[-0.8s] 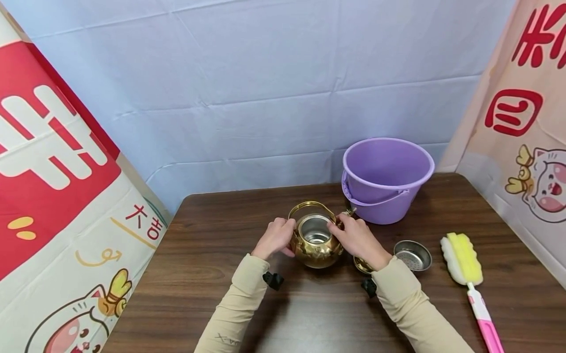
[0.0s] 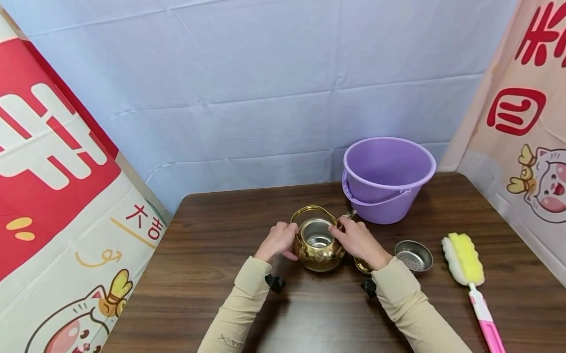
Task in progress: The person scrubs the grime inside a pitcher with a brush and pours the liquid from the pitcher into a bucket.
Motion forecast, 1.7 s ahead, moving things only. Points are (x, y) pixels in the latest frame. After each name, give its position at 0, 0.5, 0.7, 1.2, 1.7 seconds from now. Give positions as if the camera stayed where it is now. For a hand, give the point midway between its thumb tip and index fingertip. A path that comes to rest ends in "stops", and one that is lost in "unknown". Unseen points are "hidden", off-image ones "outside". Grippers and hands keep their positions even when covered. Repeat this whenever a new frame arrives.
left hand: (304, 234) (305, 233) (305, 233) (302, 227) (288, 219)
right hand: (339, 226) (340, 221) (340, 221) (347, 220) (378, 215)

